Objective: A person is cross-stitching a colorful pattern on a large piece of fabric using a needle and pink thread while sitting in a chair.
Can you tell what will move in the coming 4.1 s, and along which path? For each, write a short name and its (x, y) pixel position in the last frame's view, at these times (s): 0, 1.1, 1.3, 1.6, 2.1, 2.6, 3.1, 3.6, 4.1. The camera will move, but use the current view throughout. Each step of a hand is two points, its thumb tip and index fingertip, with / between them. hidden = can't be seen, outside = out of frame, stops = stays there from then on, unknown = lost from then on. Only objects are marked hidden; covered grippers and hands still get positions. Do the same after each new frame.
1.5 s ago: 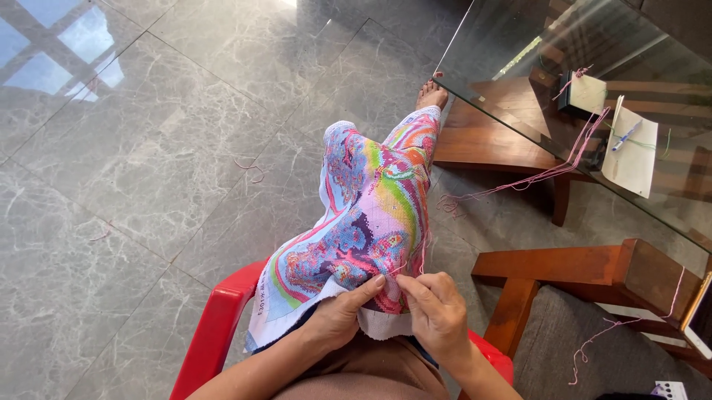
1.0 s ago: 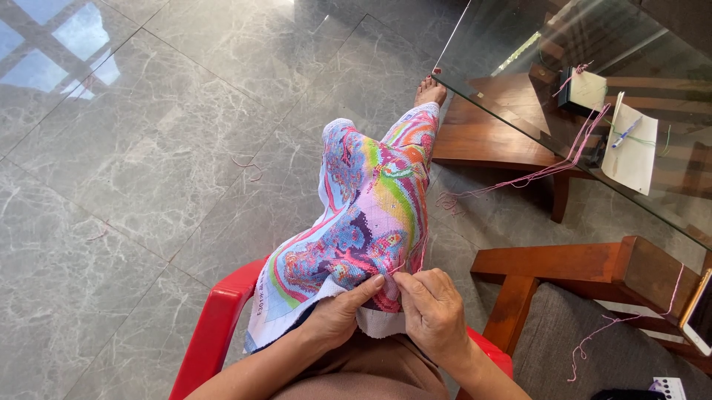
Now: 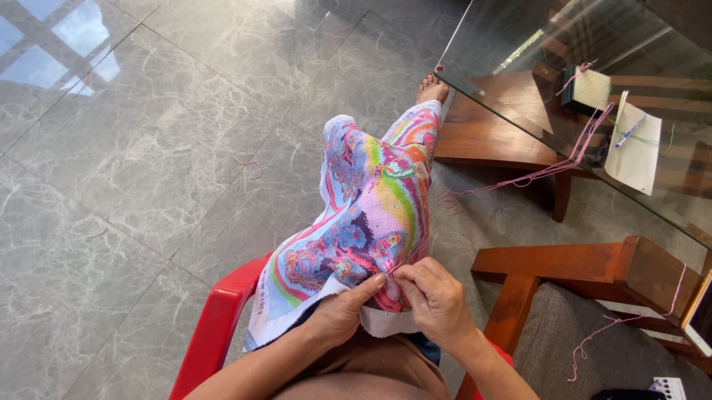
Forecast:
needle with pink thread: (394, 271) (392, 268) (393, 260) (433, 238) (415, 261) (404, 275) (397, 272) (399, 271) (394, 276)
left hand: (383, 275)/(387, 255) (394, 286)/(398, 268) (395, 289)/(393, 265) (392, 287)/(392, 263) (390, 285)/(392, 261) (385, 277)/(394, 259) stops
right hand: (400, 278)/(397, 274) (395, 284)/(390, 270) (391, 275)/(381, 269) (507, 198)/(502, 192) unknown

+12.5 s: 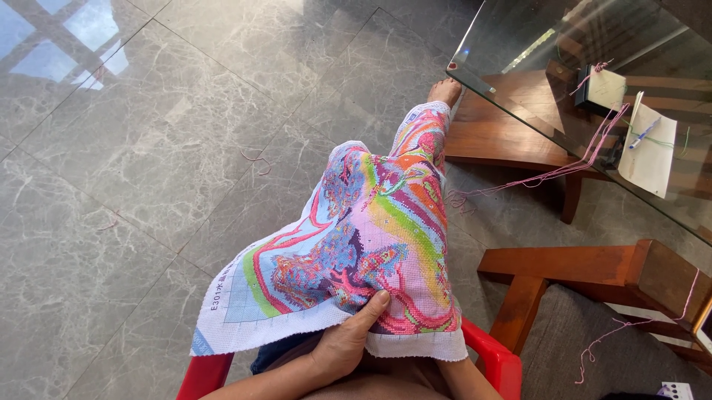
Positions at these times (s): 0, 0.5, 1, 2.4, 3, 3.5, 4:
needle with pink thread: hidden hidden hidden (534, 205) (403, 273) stops
left hand: (382, 292)/(373, 266) (384, 291)/(375, 265) (388, 296)/(389, 272) (381, 296)/(381, 272) (378, 293)/(384, 276) (379, 293)/(380, 272) (376, 290)/(386, 277)

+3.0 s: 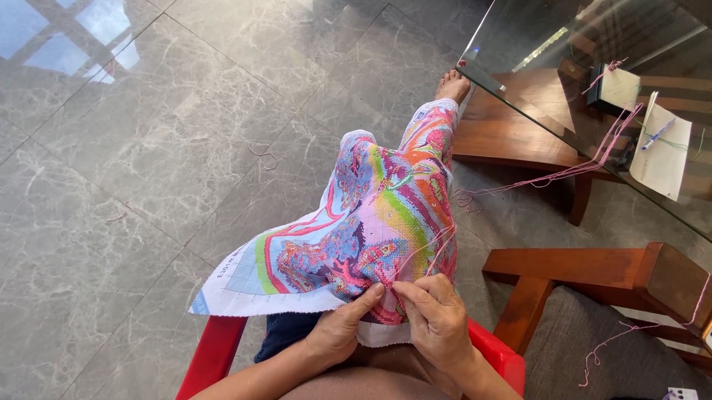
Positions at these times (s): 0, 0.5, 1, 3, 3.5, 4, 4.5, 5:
colorful cross-stitch fabric: (367, 231) (367, 231) (367, 230) (370, 224) (384, 228) (374, 222) stops
needle with pink thread: (406, 267) (406, 267) (403, 268) (531, 220) (629, 252) (572, 256) (423, 286) (409, 287)
left hand: (381, 286)/(388, 270) (381, 286)/(383, 266) (379, 283)/(389, 270) (385, 279)/(382, 258) (392, 279)/(377, 249) (387, 278)/(387, 261) (394, 289)/(407, 279) (392, 286)/(396, 270)
right hand: (402, 293)/(398, 281) (404, 290)/(394, 282) (399, 286)/(395, 281) (708, 215)/(691, 222) outside outside (425, 311)/(423, 299) (415, 300)/(410, 290)

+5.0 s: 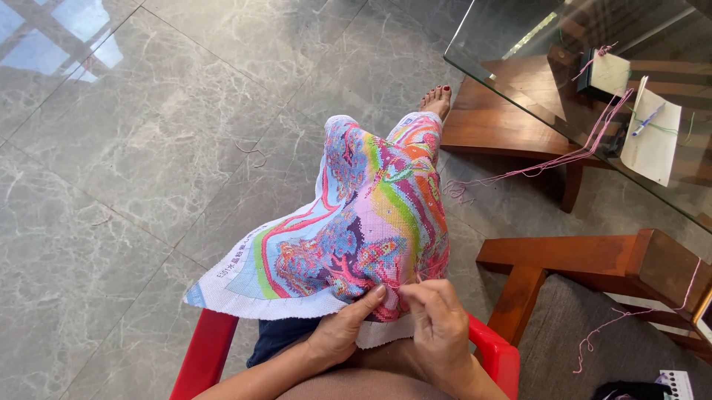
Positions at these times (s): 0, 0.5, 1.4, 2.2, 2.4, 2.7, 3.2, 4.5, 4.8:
needle with pink thread: (398, 287) (394, 283) (394, 282) (392, 280) (391, 279) (389, 278) (388, 277) hidden (542, 194)
right hand: (405, 300)/(400, 290) (405, 292)/(399, 280) (409, 287)/(398, 280) (403, 287)/(395, 278) (399, 284)/(396, 275) stops

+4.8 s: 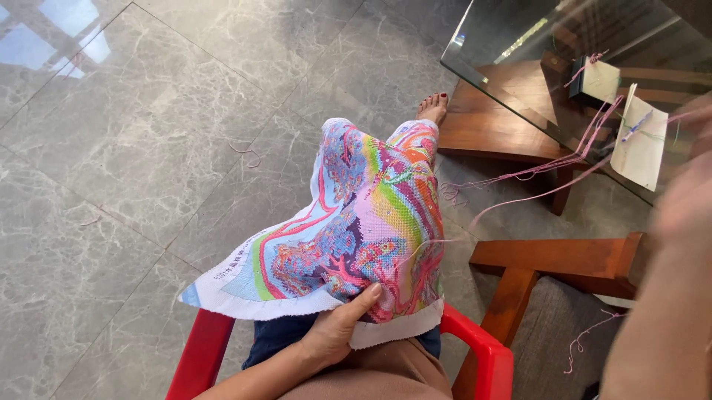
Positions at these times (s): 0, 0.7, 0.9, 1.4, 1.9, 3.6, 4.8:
needle with pink thread: (534, 197) (397, 275) (398, 274) (396, 271) (396, 272) (554, 187) (395, 278)
left hand: (378, 286)/(374, 260) (377, 287)/(380, 264) (379, 286)/(377, 261) (377, 286)/(387, 276) (379, 289)/(387, 277) (380, 288)/(380, 265) (381, 287)/(383, 267)
right hand: outside/(705, 133) (398, 292)/(397, 280) (400, 291)/(395, 282) (394, 286)/(392, 281) (394, 287)/(390, 285) outside/(697, 94) (402, 292)/(396, 278)

